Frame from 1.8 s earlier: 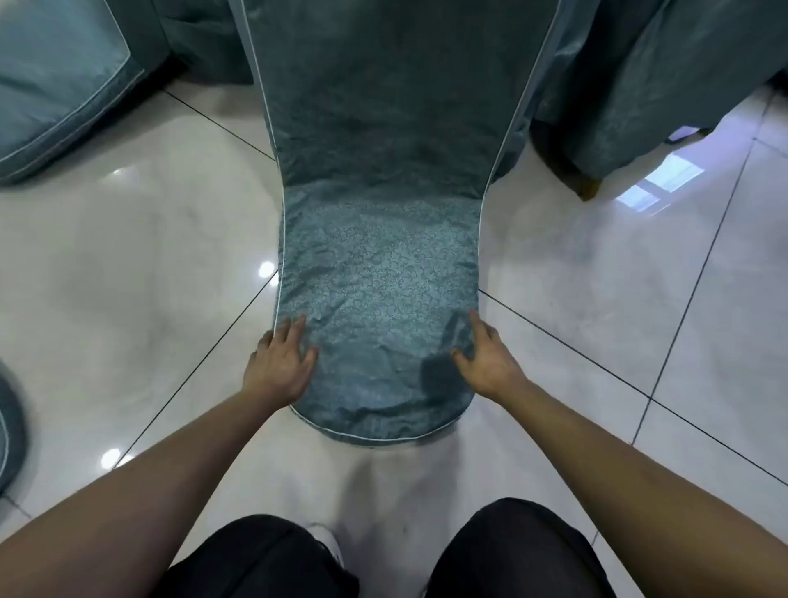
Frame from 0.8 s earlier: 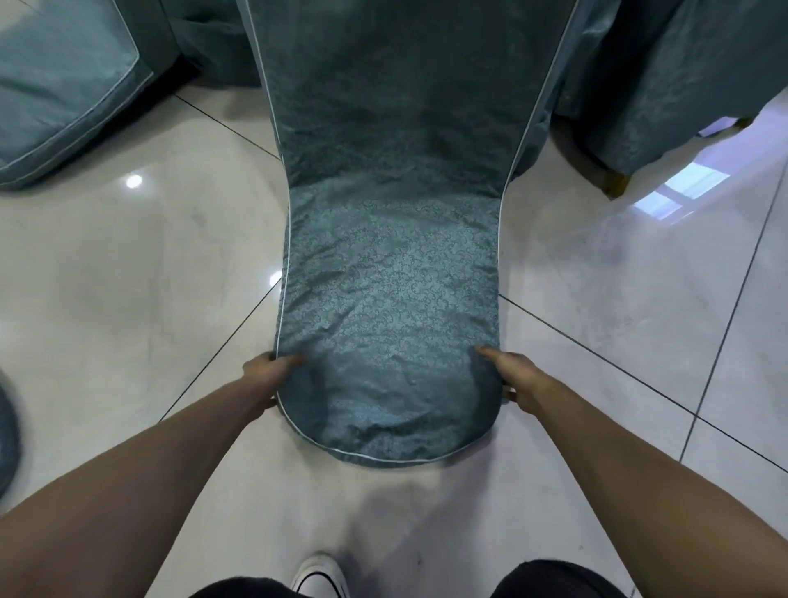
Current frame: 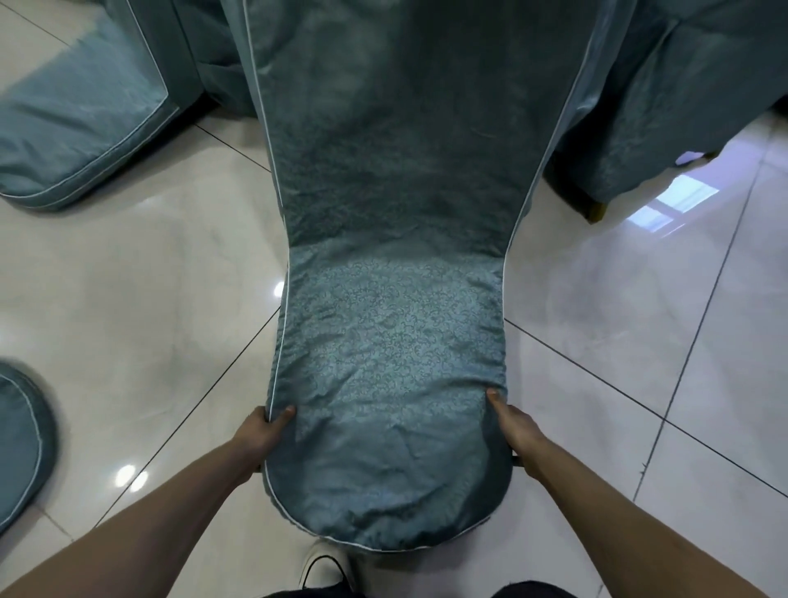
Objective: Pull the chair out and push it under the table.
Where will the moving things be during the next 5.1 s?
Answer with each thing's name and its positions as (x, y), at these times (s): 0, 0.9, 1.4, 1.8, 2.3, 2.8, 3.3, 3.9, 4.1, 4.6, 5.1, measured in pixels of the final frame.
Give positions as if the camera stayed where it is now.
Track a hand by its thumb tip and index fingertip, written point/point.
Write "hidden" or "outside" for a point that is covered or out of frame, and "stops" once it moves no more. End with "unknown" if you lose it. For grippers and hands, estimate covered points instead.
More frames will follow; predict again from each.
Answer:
chair with blue-grey cover: (396, 259) (389, 194) outside hidden hidden hidden hidden hidden hidden hidden hidden
left hand: (294, 403)/(283, 418) outside unknown
right hand: (491, 386)/(491, 410) (687, 515)/(668, 596) outside/(787, 430) unknown

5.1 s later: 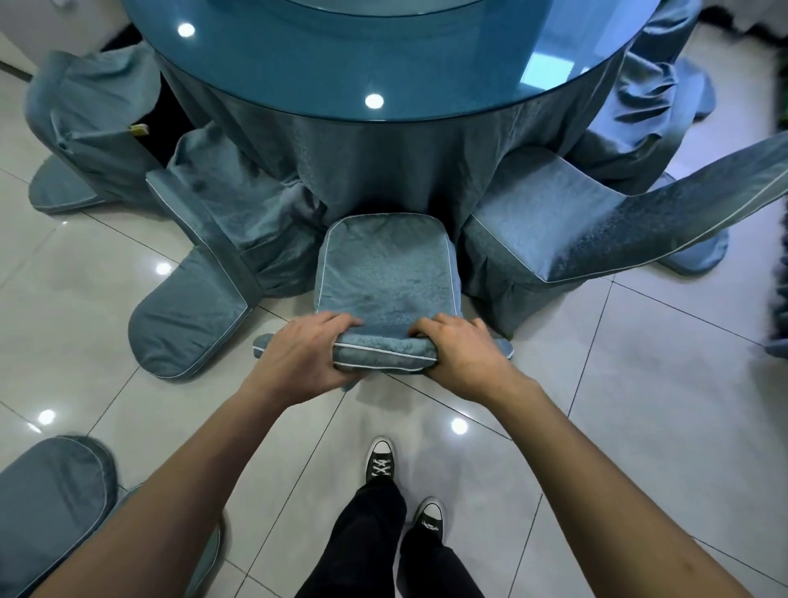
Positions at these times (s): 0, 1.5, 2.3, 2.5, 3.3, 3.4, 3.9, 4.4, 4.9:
chair with blue-grey cover: (387, 302) (380, 300) (361, 262) (361, 262) (354, 234) (355, 231) (366, 221) (360, 227) (358, 233)
left hand: (370, 371)/(361, 324) (311, 321)/(285, 339) (346, 341)/(346, 271) (333, 330)/(343, 271) (320, 277)/(320, 258) (323, 274)/(320, 256) (320, 253)/(312, 240) (318, 258)/(308, 246) (332, 283)/(317, 271)
right hand: (408, 372)/(408, 336) (457, 321)/(482, 338) (472, 254)/(488, 250) (400, 345)/(389, 277) (403, 274)/(404, 260) (406, 274)/(406, 258) (402, 256)/(407, 241) (395, 265)/(405, 247) (412, 274)/(416, 259)

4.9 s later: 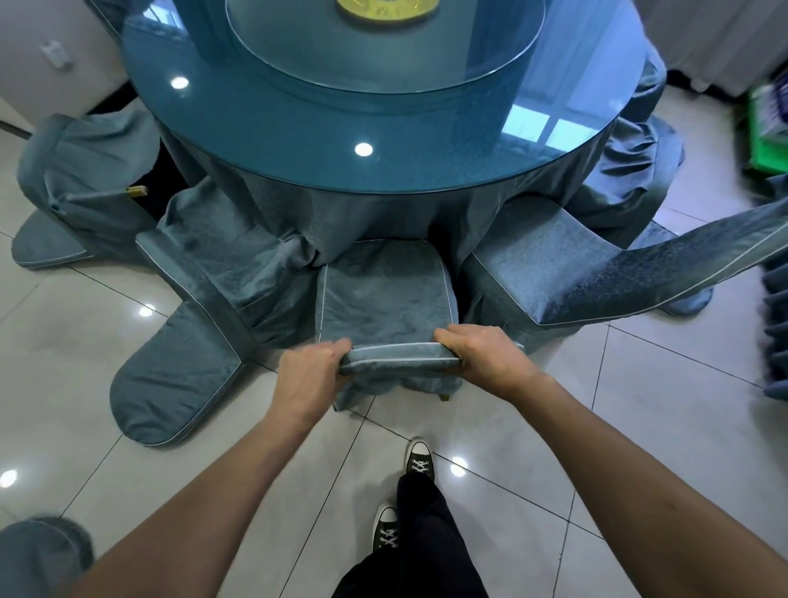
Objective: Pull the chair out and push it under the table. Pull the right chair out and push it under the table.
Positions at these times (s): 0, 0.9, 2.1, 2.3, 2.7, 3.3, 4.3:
chair with blue-grey cover: (387, 327) (374, 285) (354, 271) (349, 270) (360, 274) (365, 278) (366, 290)
left hand: (355, 374)/(341, 364) (325, 278)/(315, 266) (281, 233)/(287, 228) (284, 237)/(284, 231) (303, 252)/(296, 235) (331, 253)/(321, 242) (652, 274)/(628, 251)
right hand: (441, 364)/(444, 348) (401, 277)/(406, 263) (369, 239)/(373, 225) (364, 242)/(370, 230) (375, 249)/(377, 234) (399, 255)/(393, 237) (716, 247)/(706, 225)

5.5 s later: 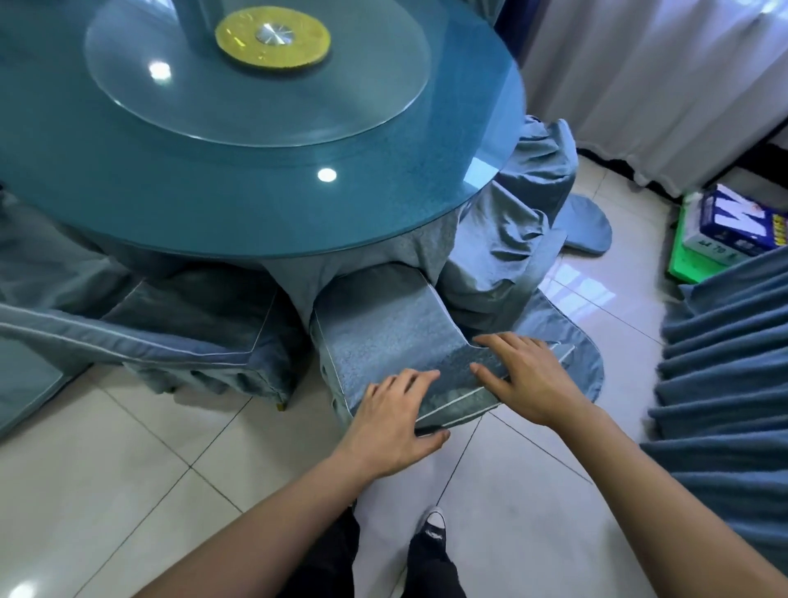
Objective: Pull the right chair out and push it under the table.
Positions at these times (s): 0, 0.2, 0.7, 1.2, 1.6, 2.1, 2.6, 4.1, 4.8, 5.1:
chair with blue-grey cover: (406, 358) (406, 358) (408, 358) (408, 356) (400, 358) (397, 370) (383, 337) (386, 331) (343, 345) (343, 345)
left hand: (447, 428)/(437, 370) (454, 425)/(439, 372) (426, 414)/(428, 387) (418, 412)/(423, 392) (407, 410)/(396, 396) (408, 455)/(411, 428) (380, 378)/(373, 365) (499, 325)/(464, 305) (608, 306)/(573, 295) (672, 319)/(638, 310)
right hand: (474, 366)/(475, 342) (480, 370)/(475, 345) (546, 375)/(527, 352) (538, 362)/(525, 352) (520, 368)/(516, 358) (525, 381)/(517, 375) (495, 334)/(494, 327) (516, 312)/(501, 284) (638, 292)/(620, 267) (701, 298)/(684, 276)

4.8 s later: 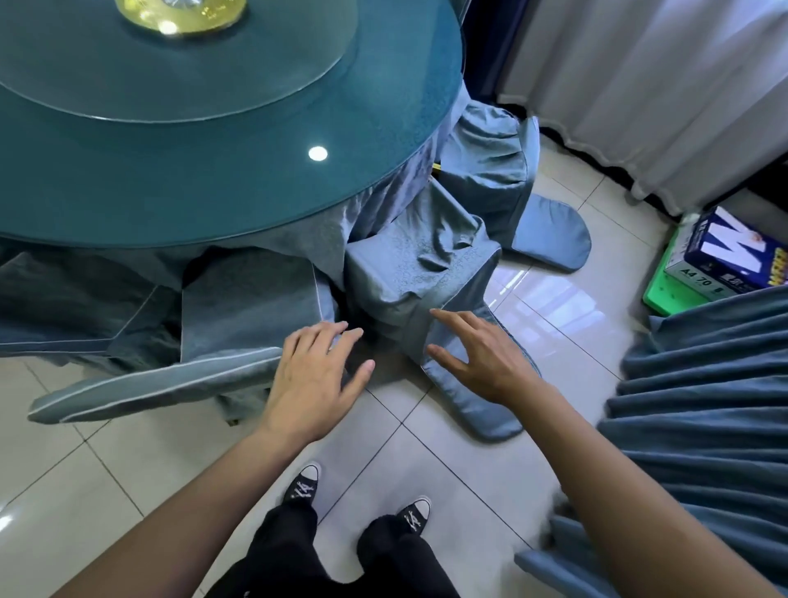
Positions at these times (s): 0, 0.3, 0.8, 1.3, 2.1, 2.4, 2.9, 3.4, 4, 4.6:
chair with blue-grey cover: (441, 296) (441, 296) (441, 296) (441, 296) (441, 296) (441, 296) (441, 296) (441, 296) (458, 335) (456, 334)
left hand: (370, 362)/(358, 340) (469, 386)/(451, 365) (530, 370)/(509, 349) (539, 340)/(519, 324) (545, 376)/(526, 361) (520, 381)/(503, 367) (494, 387)/(476, 376) (477, 392)/(460, 383) stops
right hand: (434, 346)/(436, 311) (527, 363)/(524, 330) (579, 342)/(573, 316) (585, 303)/(577, 285) (585, 328)/(575, 316) (562, 346)/(556, 334) (528, 361)/(527, 343) (515, 363)/(515, 346) (514, 361)/(520, 348) (511, 355)/(521, 351)

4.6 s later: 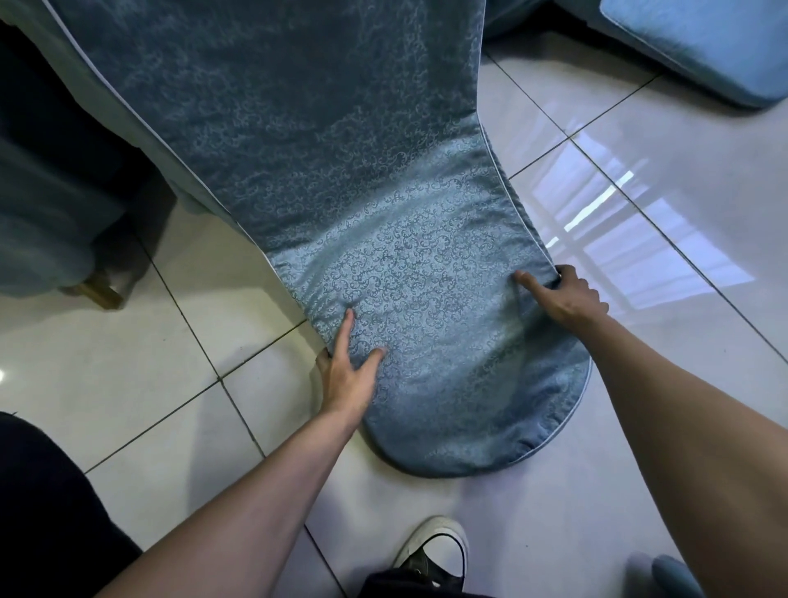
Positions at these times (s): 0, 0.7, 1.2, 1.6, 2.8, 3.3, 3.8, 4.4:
chair with blue-grey cover: (372, 185) (402, 218) (412, 216) (419, 224) hidden hidden hidden hidden
left hand: (383, 347)/(351, 307) (394, 423)/(363, 366) (426, 563)/(327, 431) outside unknown
right hand: (519, 270)/(555, 271) (590, 318)/(640, 344) outside outside unknown

